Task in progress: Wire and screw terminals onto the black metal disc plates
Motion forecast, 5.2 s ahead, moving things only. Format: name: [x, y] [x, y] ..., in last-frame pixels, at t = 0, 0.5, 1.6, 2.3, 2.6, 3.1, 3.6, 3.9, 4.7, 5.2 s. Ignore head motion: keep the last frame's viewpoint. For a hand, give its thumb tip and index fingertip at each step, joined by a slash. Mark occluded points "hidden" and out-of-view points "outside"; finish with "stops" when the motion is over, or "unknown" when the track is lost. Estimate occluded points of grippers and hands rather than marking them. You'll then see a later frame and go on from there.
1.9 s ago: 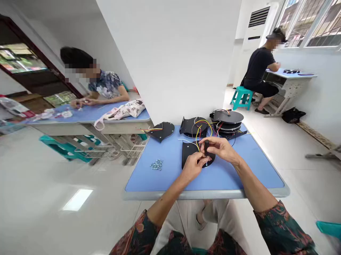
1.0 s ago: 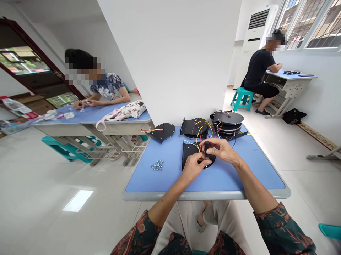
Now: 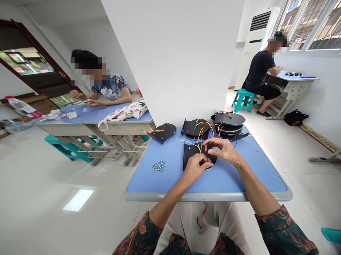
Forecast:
black metal disc plate with wires: [197, 155] [197, 155] [200, 155] [200, 155] [200, 156] [200, 156] [200, 156] [200, 156] [200, 159] [203, 163]
black-handled screwdriver: [209, 149] [210, 150] [215, 142] [216, 141] [216, 141] [216, 141] [220, 137] [219, 138] [222, 133] [218, 137]
left hand: [212, 164]/[208, 166] [208, 164]/[208, 167] [210, 166]/[208, 165] [208, 166]/[207, 168] [180, 160]/[182, 159] [154, 164]/[156, 164] [177, 165]/[174, 158] [186, 167]/[183, 155] [182, 168]/[184, 157] [186, 164]/[188, 152]
right hand: [207, 151]/[202, 147] [209, 150]/[201, 144] [214, 144]/[210, 137] [215, 141]/[213, 135] [215, 141]/[213, 136] [215, 140]/[213, 135] [219, 136]/[217, 132] [218, 137]/[217, 133] [219, 133]/[220, 129] [215, 137]/[215, 133]

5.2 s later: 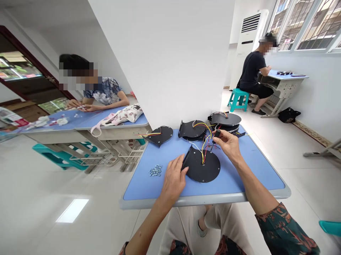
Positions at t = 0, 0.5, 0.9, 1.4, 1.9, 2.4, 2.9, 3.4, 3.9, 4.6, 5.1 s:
left hand: [185, 166]/[186, 154] [207, 148]/[213, 146] [206, 152]/[212, 149] [206, 153]/[213, 150] [208, 152]/[213, 151] [211, 149]/[213, 151] stops

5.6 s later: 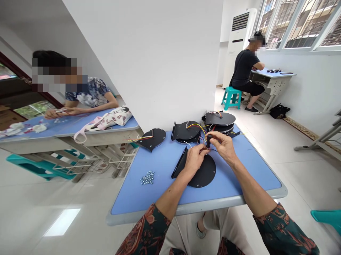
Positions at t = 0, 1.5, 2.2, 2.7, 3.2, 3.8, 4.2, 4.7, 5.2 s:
black-handled screwdriver: [208, 142] [209, 141] [206, 142] [208, 141] [208, 140] [208, 140] [210, 139] [215, 134] [218, 132]
right hand: [209, 138]/[205, 136] [210, 137]/[205, 134] [209, 137]/[204, 134] [209, 138]/[204, 134] [208, 139]/[204, 134] [206, 140]/[204, 134] [212, 140]/[207, 131] [216, 136]/[215, 127] [219, 134]/[218, 125]

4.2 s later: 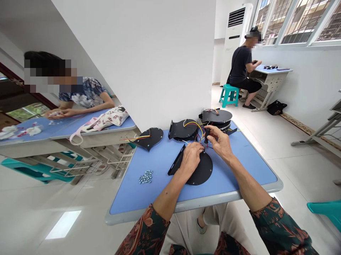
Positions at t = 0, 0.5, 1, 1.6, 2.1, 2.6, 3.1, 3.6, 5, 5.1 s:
black-handled screwdriver: [207, 136] [211, 132] [214, 129] [215, 129] [211, 133] [211, 132] [212, 132] [205, 139] [203, 142] [202, 142]
left hand: [201, 148]/[206, 150] [203, 152]/[205, 153] [203, 152]/[204, 154] [199, 150]/[204, 152] [139, 169]/[144, 168] [141, 171]/[146, 172] [177, 159]/[182, 159] [186, 150]/[191, 148] [197, 150]/[202, 149] [199, 149]/[203, 150]
right hand: [208, 138]/[204, 128] [212, 133]/[211, 124] [215, 132]/[214, 122] [216, 131]/[216, 122] [211, 132]/[211, 123] [212, 132]/[212, 123] [213, 132]/[213, 123] [206, 137]/[204, 130] [205, 139]/[199, 133] [204, 140]/[198, 133]

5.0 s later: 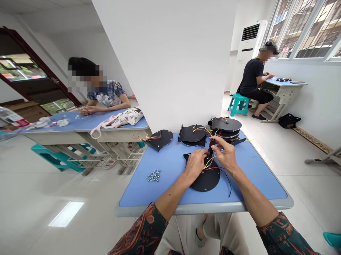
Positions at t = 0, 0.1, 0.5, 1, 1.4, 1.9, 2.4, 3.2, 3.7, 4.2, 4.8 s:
right hand: [213, 146]/[209, 139] [213, 146]/[208, 139] [212, 146]/[207, 138] [207, 140]/[205, 138] [206, 143]/[206, 143] [207, 143]/[203, 145] [209, 144]/[204, 139] stops

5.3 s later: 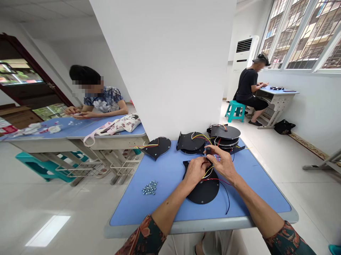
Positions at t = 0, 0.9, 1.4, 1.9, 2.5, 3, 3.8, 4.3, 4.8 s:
black-handled screwdriver: [208, 154] [220, 148] [217, 148] [216, 149] [214, 151] [212, 152] [200, 151] [199, 154] [199, 155]
small silver screw: hidden hidden hidden [146, 186] hidden hidden [197, 160] [197, 162] hidden
left hand: [207, 163]/[210, 166] [207, 165]/[206, 165] [151, 172]/[153, 172] [145, 185]/[147, 186] [182, 169]/[181, 157] [193, 165]/[198, 158] [193, 162]/[199, 161] stops
right hand: [208, 155]/[204, 148] [220, 147]/[218, 140] [216, 148]/[216, 141] [215, 149]/[215, 141] [215, 150]/[213, 144] [212, 153]/[211, 146] [200, 152]/[198, 146] [199, 153]/[196, 148] [199, 154]/[196, 149]

